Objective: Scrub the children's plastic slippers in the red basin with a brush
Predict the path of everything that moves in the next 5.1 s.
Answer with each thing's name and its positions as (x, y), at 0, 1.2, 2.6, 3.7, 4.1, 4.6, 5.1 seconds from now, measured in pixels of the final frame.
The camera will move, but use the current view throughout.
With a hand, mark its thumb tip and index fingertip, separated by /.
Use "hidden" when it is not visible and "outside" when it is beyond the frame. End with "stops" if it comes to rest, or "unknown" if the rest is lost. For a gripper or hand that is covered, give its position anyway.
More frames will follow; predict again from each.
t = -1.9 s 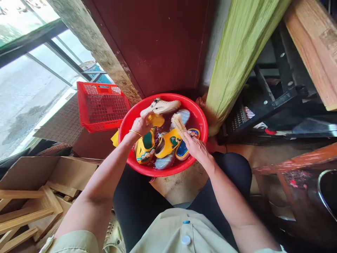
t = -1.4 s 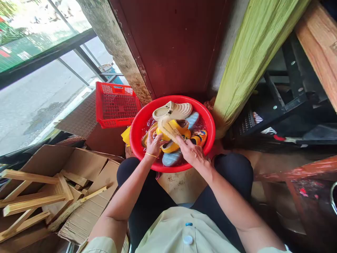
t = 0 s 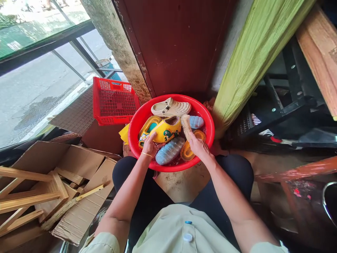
scrub brush with blue handle: (188, 129) (200, 132) (181, 134) (171, 134) (170, 133) (165, 141) (191, 125)
beige clog: (171, 108) (171, 108) (166, 140) (168, 131) (165, 132) (162, 126) (159, 128)
yellow dinosaur slipper: (166, 130) (173, 132) hidden hidden hidden hidden (172, 122)
left hand: (158, 133)/(159, 132) (159, 135)/(160, 130) (174, 150)/(177, 148) (170, 135)/(173, 132) (157, 124)/(165, 125) (150, 121)/(160, 123) unknown
right hand: (189, 142)/(188, 132) (198, 138)/(196, 132) (185, 147)/(181, 140) (181, 147)/(177, 138) (178, 144)/(176, 135) (174, 151)/(170, 142) (193, 135)/(193, 126)

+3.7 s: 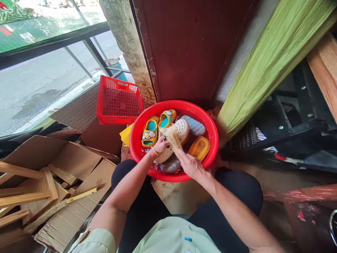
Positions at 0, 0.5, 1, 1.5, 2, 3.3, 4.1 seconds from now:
scrub brush with blue handle: (174, 141) (174, 140) (167, 147) (195, 134) (194, 135) (176, 135) (192, 130)
beige clog: (173, 139) (170, 140) (167, 133) (163, 135) (158, 139) stops
yellow dinosaur slipper: hidden hidden (183, 141) (183, 141) (187, 141) (176, 136) (186, 141)
left hand: (174, 143)/(176, 139) (161, 129)/(169, 131) (155, 126)/(164, 129) unknown
right hand: (184, 156)/(180, 146) (181, 153)/(179, 143) (176, 159)/(173, 149) (196, 145)/(197, 135) (196, 146)/(197, 137) (186, 151)/(183, 140) (194, 146)/(193, 135)

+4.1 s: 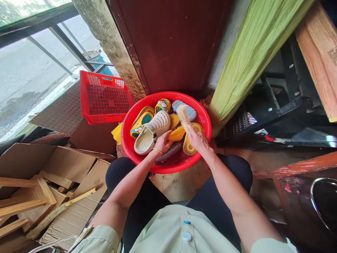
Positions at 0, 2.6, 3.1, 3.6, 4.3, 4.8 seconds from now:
scrub brush with blue handle: (185, 121) (182, 125) (177, 132) (160, 137) (171, 133) (163, 136)
yellow dinosaur slipper: (177, 133) (166, 140) stops
light blue slipper: (170, 152) (162, 131) (163, 136) (157, 126) stops
left hand: (173, 144)/(174, 135) (154, 124)/(162, 122) (159, 127)/(169, 127) (151, 123)/(160, 122) (151, 122)/(163, 121) (148, 121)/(160, 122)
right hand: (188, 137)/(186, 126) (180, 137)/(180, 130) (181, 140)/(179, 132) (176, 153)/(169, 142) (186, 141)/(180, 133) (181, 144)/(174, 136)

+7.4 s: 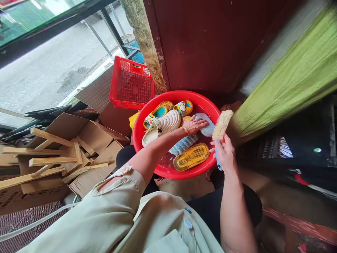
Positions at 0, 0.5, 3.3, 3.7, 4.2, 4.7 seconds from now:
scrub brush with blue handle: (220, 134) (213, 138) (189, 153) (194, 144) (193, 157) (210, 159)
light blue slipper: (205, 124) (195, 124) hidden (180, 144) (177, 135) (173, 125)
left hand: (199, 128)/(207, 125) (190, 130)/(194, 118) unknown
right hand: (215, 140)/(220, 132) (208, 145)/(212, 136) (187, 162)/(186, 150) (192, 155)/(191, 143) (193, 171)/(193, 156) (205, 169)/(210, 156)

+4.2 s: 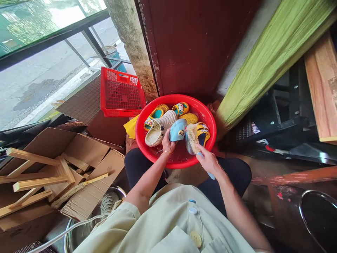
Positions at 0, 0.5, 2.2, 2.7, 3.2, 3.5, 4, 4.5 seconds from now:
scrub brush with blue handle: (196, 144) (208, 144) (187, 141) (174, 147) (189, 142) (190, 150) (194, 138) (191, 132)
light blue slipper: (178, 130) (175, 122) (177, 131) (173, 135) (176, 142) (178, 143) (181, 148) (176, 132)
left hand: (175, 140)/(170, 129) (175, 132)/(169, 120) (177, 133)/(173, 132) (165, 133)/(167, 134) (175, 145)/(171, 139) (180, 152)/(173, 135) (181, 161)/(184, 143) (181, 140)/(177, 130)
right hand: (198, 155)/(196, 144) (207, 151)/(207, 143) (188, 154)/(187, 143) (181, 159)/(176, 149) (189, 151)/(187, 142) (193, 163)/(188, 152) (187, 147)/(192, 136) (187, 134)/(187, 135)

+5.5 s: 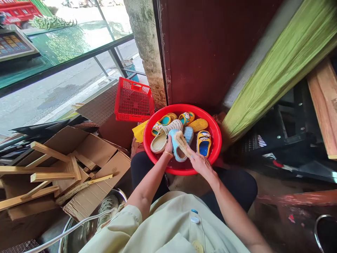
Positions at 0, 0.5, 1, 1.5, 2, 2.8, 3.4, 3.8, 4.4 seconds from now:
scrub brush with blue handle: (183, 145) (192, 149) (201, 153) (199, 148) (201, 150) (201, 148) (208, 149) (208, 148) (200, 137)
beige clog: (165, 136) (165, 136) (165, 136) (165, 136) (168, 136) (179, 132) (193, 142) stops
yellow dinosaur slipper: hidden hidden hidden (179, 138) (179, 138) (178, 136) (178, 135) (177, 135) (185, 129)
light blue slipper: (185, 144) (186, 146) (185, 142) (189, 149) (186, 161) stops
right hand: (192, 158)/(188, 147) (190, 156)/(186, 150) (207, 165)/(202, 158) (198, 152)/(199, 146) (202, 153)/(202, 148) (203, 152)/(203, 147) (207, 151)/(209, 147) (207, 151)/(208, 147) (199, 151)/(201, 142)

